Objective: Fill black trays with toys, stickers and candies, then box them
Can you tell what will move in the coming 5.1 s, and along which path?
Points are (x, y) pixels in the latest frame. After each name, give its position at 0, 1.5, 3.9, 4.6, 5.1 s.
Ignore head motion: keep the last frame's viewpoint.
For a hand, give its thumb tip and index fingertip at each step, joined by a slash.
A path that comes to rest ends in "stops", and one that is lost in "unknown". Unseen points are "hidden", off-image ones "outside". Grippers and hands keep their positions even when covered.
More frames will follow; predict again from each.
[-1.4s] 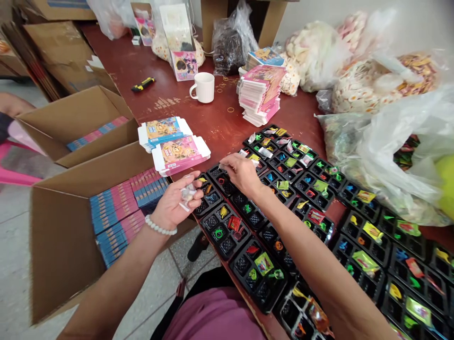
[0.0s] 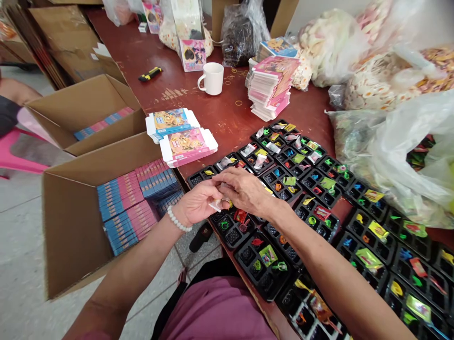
first handful of white candy packets: (215, 204) (198, 191) hidden hidden hidden
second handful of white candy packets: hidden hidden outside (318, 247) (311, 233)
left hand: (223, 200)/(229, 184) (184, 167)/(200, 166) unknown
right hand: (221, 186)/(212, 185) (203, 187)/(192, 187) outside (342, 252)/(330, 238) (320, 210)/(312, 204)

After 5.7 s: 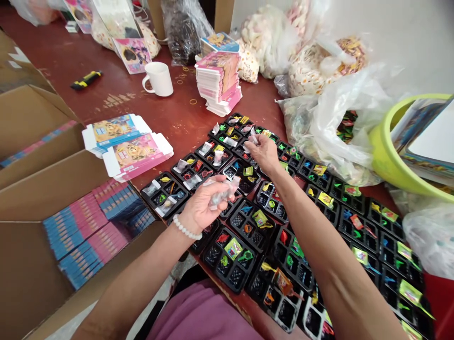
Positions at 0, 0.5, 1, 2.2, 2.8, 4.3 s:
second handful of white candy packets: (223, 194) (208, 195) (213, 195) (241, 208) (249, 213) (212, 201)
small white candy packet: (253, 137) (268, 136) hidden (270, 144) stops
small white candy packet: hidden hidden hidden (257, 201) (292, 180) hidden
left hand: (229, 187)/(224, 178) (214, 190)/(209, 180) (221, 187)/(213, 180) (256, 199)/(246, 194) (265, 206)/(258, 203) (226, 194)/(224, 183)
right hand: (246, 142)/(247, 143) (266, 142)/(261, 138) (252, 153)/(250, 154) (246, 207)/(244, 195) (301, 175)/(296, 170) (252, 179)/(250, 176)

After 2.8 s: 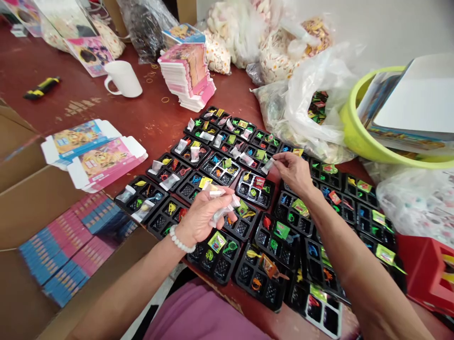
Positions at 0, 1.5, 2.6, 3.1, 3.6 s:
second handful of white candy packets: (223, 205) (187, 199) (169, 218) (183, 209) (184, 208)
left hand: (237, 196)/(233, 193) (200, 189)/(198, 179) (172, 204)/(182, 195) (184, 220)/(192, 186) (192, 219)/(200, 185)
right hand: (277, 161)/(273, 157) (226, 171)/(226, 168) (193, 175)/(190, 178) (186, 212)/(178, 207) (187, 206)/(187, 206)

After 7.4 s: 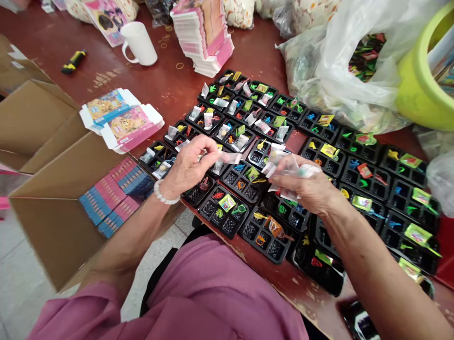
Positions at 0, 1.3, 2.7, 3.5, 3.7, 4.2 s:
third handful of white candy packets: (285, 170) (258, 197) (264, 202) (252, 209) stops
small white candy packet: (229, 158) (231, 178) stops
small white candy packet: hidden hidden (237, 201) (214, 201) (214, 201) (216, 198)
left hand: (220, 152)/(215, 158) (194, 185)/(191, 193) (237, 199)/(236, 196) (211, 204)/(213, 207) (210, 201)/(212, 201) (207, 199)/(209, 194)
right hand: (267, 177)/(278, 172) (242, 206)/(251, 199) (242, 211)/(251, 207) (235, 218)/(240, 212) (238, 220)/(242, 213) (233, 222)/(239, 215)

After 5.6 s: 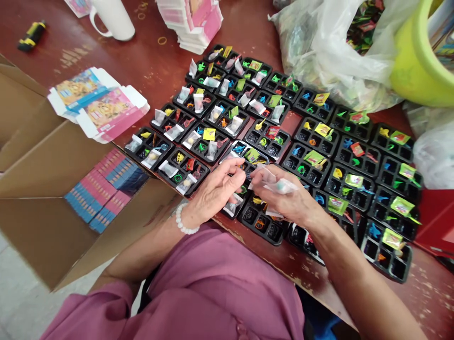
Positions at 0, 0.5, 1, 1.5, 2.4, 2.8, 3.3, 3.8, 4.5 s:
third handful of white candy packets: (272, 184) (244, 182) (242, 171) (214, 167) (222, 166) (231, 175) (227, 168) (237, 157) (208, 153)
small white candy packet: hidden hidden (279, 155) (252, 171) stops
small white candy packet: hidden hidden hidden hidden hidden hidden (279, 139) (272, 146) (272, 146)
left hand: (246, 173)/(247, 163) (249, 154)/(249, 161) (246, 154)/(262, 150) (221, 151)/(232, 144) (229, 149)/(241, 145) (241, 161)/(248, 160) (234, 154)/(247, 148) (235, 146)/(252, 144) (216, 135)/(224, 132)
right hand: (251, 187)/(254, 186) (252, 181)/(239, 165) (287, 141)/(277, 139) (263, 160)/(257, 157) (266, 127)/(259, 129) (244, 159)/(233, 160) (286, 135)/(278, 135) (221, 183)/(211, 172) (286, 66)/(276, 66)

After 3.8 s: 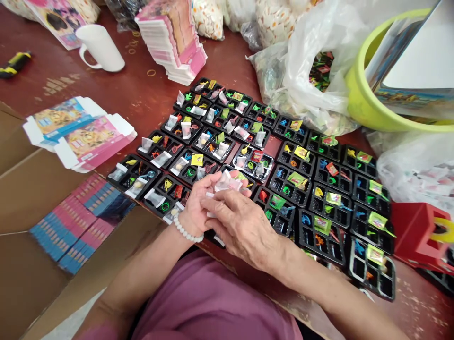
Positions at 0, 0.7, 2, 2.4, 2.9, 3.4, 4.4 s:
third handful of white candy packets: (226, 185) (196, 185) (133, 185) hidden hidden hidden (187, 148)
small white candy packet: hidden hidden hidden hidden (200, 157) (255, 126) hidden
left hand: (223, 175)/(239, 173) (204, 166)/(212, 164) (142, 164)/(150, 162) (181, 151)/(186, 146) (185, 147)/(185, 153) (199, 153)/(199, 159) (196, 128)/(200, 134)
right hand: (210, 217)/(200, 205) (265, 101)/(257, 100) (206, 159)/(201, 164) (206, 160)/(198, 159) (206, 153)/(204, 158) (261, 124)/(259, 123) (243, 122)/(238, 114)

